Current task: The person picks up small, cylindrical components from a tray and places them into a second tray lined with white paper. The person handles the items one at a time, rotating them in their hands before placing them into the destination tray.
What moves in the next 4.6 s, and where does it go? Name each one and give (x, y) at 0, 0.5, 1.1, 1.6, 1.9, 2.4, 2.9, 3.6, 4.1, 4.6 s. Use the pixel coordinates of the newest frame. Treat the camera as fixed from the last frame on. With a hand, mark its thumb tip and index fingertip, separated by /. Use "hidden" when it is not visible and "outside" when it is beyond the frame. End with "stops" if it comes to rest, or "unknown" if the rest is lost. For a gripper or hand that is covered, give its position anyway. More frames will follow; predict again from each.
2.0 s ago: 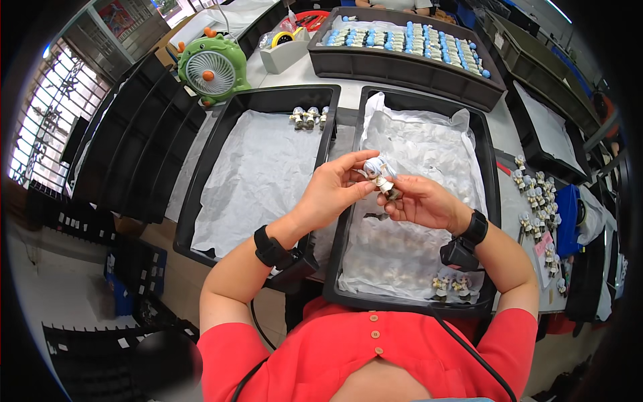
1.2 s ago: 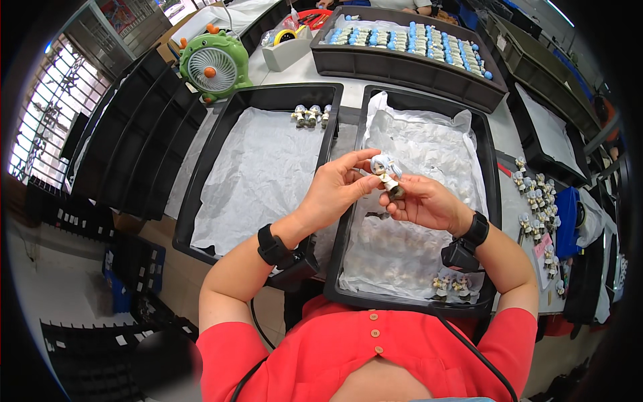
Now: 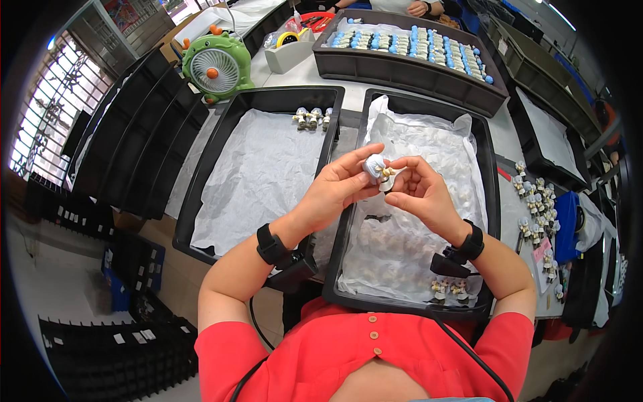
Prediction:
left hand: (373, 175)/(380, 147) (385, 193)/(384, 152) (382, 182)/(374, 156) (385, 194)/(383, 160) (389, 201)/(388, 156) (384, 186)/(384, 162) (383, 183)/(383, 161) (384, 186)/(382, 159) (386, 185)/(385, 161) (384, 179)/(385, 165)
right hand: (389, 199)/(390, 170) (381, 209)/(383, 175) (379, 211)/(380, 177) (380, 214)/(386, 173) (380, 213)/(388, 166) (381, 209)/(388, 163) (381, 211)/(388, 160) (393, 183)/(389, 161) (396, 176)/(391, 160) (396, 175)/(390, 164)

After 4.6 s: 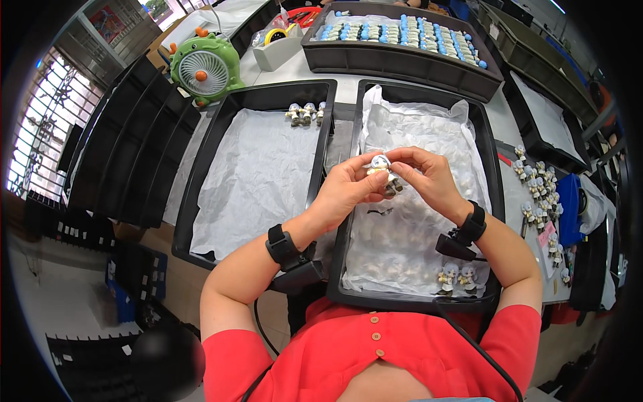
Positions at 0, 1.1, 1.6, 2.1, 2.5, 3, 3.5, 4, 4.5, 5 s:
small white-haired figurine: (384, 174) (384, 171) (384, 171) (382, 174) (389, 173) (386, 176) (386, 173) (379, 160) stops
left hand: (383, 172)/(383, 156) (387, 178)/(383, 148) (386, 184)/(391, 158) (386, 184)/(391, 162) (391, 182)/(389, 153) (389, 180)/(387, 160) (387, 178)/(384, 158) (376, 171)/(368, 149) (369, 161)/(370, 148) (363, 155)/(367, 147)
right hand: (396, 166)/(388, 155) (396, 169)/(391, 152) (392, 184)/(389, 158) (390, 187)/(390, 166) (395, 173)/(392, 152) (396, 170)/(388, 158) (398, 166)/(387, 153) (389, 177)/(389, 153) (396, 164)/(392, 156) (391, 179)/(391, 158)

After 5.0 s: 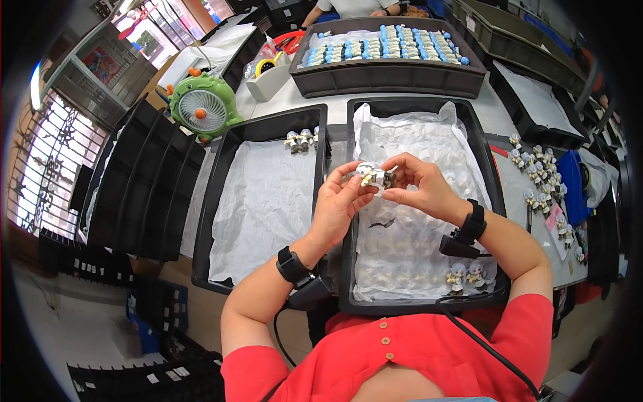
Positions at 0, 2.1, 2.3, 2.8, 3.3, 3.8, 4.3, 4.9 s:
small white-haired figurine: (375, 176) (382, 164) (378, 165) (385, 172) (386, 188) stops
left hand: (358, 174)/(362, 164) (383, 180)/(385, 137) (374, 179)/(381, 139) (374, 170)/(379, 141) (381, 190)/(385, 164) (386, 198)/(384, 170) (380, 202)/(387, 171) (381, 202)/(388, 173)
right hand: (387, 192)/(385, 171) (408, 193)/(386, 192) (403, 190)/(384, 189) (390, 197)/(396, 172) (401, 181)/(387, 168) (398, 190)/(386, 174) (392, 201)/(391, 182) (393, 201)/(391, 182)

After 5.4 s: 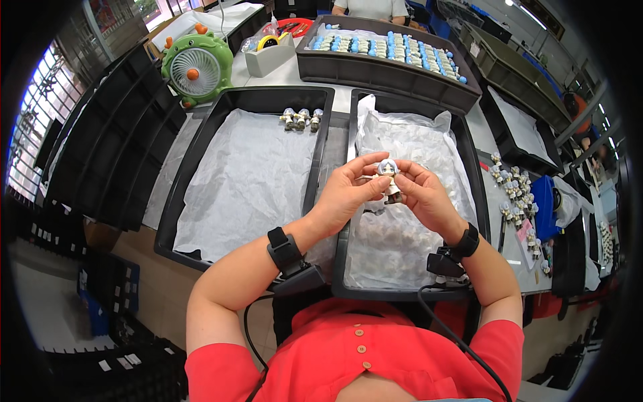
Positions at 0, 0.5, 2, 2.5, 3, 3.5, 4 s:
small white-haired figurine: (389, 180) (384, 179) (380, 168) (379, 171) (380, 169) (373, 169) (374, 167)
left hand: (387, 179)/(387, 155) (387, 180)/(382, 158) (375, 174)/(376, 154) (374, 174)/(378, 157) (372, 172)/(376, 156) (368, 167)/(368, 150) (370, 167)/(370, 147)
right hand: (399, 175)/(386, 165) (398, 172)/(381, 166) (407, 164)/(393, 160) (406, 168)/(395, 160) (409, 164)/(395, 160) (393, 180)/(387, 160) (392, 182)/(388, 155)

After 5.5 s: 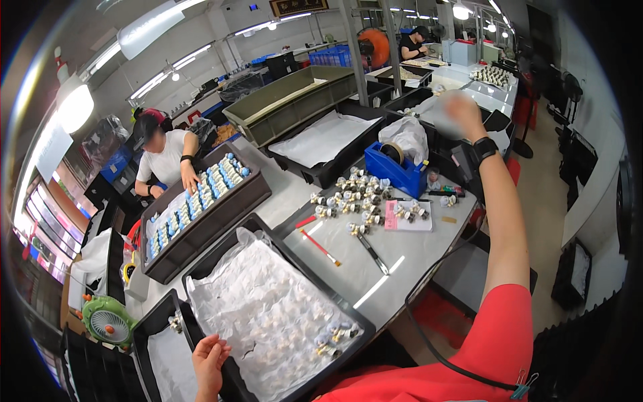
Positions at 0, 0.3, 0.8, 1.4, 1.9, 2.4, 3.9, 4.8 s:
small white-haired figurine: hidden (446, 115) (428, 119) (411, 117) hidden hidden hidden hidden
small white-haired figurine: (328, 349) (328, 349) (328, 349) (328, 349) (328, 349) (325, 345) (225, 339) (219, 337)
left hand: (217, 344)/(216, 336) (216, 347)/(214, 338) (213, 346)/(212, 338) (214, 345)/(212, 340) (229, 343)/(229, 334) (256, 349)/(258, 329) (215, 337)/(221, 332) (211, 339)/(213, 326)
right hand: (444, 100)/(445, 101) (447, 115)/(454, 115) (436, 115)/(436, 114) (426, 100)/(426, 97) (286, 223)/(276, 220) (340, 345)/(315, 336) (241, 351)/(213, 324) (238, 350)/(207, 317)

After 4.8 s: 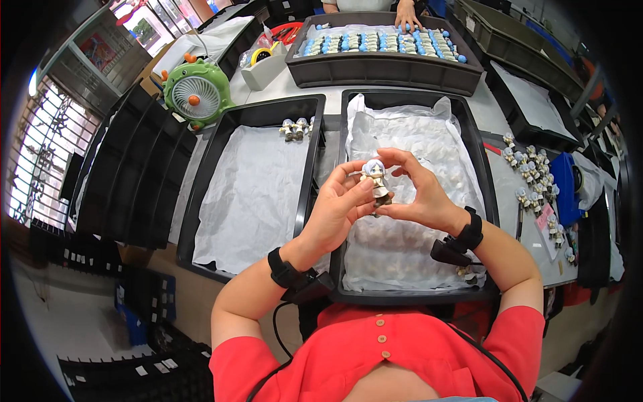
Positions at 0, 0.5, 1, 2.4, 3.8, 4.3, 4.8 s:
small white-haired figurine: (377, 182) (378, 182) (376, 182) (373, 182) (273, 130) (281, 134) (298, 143)
left hand: (366, 178)/(367, 164) (374, 182)/(380, 168) (362, 172)/(387, 167) (362, 170)/(382, 164) (277, 129)/(268, 126) (306, 112)/(299, 104) (414, 267)/(429, 246)
right hand: (381, 210)/(380, 151) (381, 205)/(382, 155) (379, 213)/(384, 143) (381, 208)/(374, 156) (396, 169)/(390, 149) (427, 119)/(424, 105) (467, 274)/(461, 251)

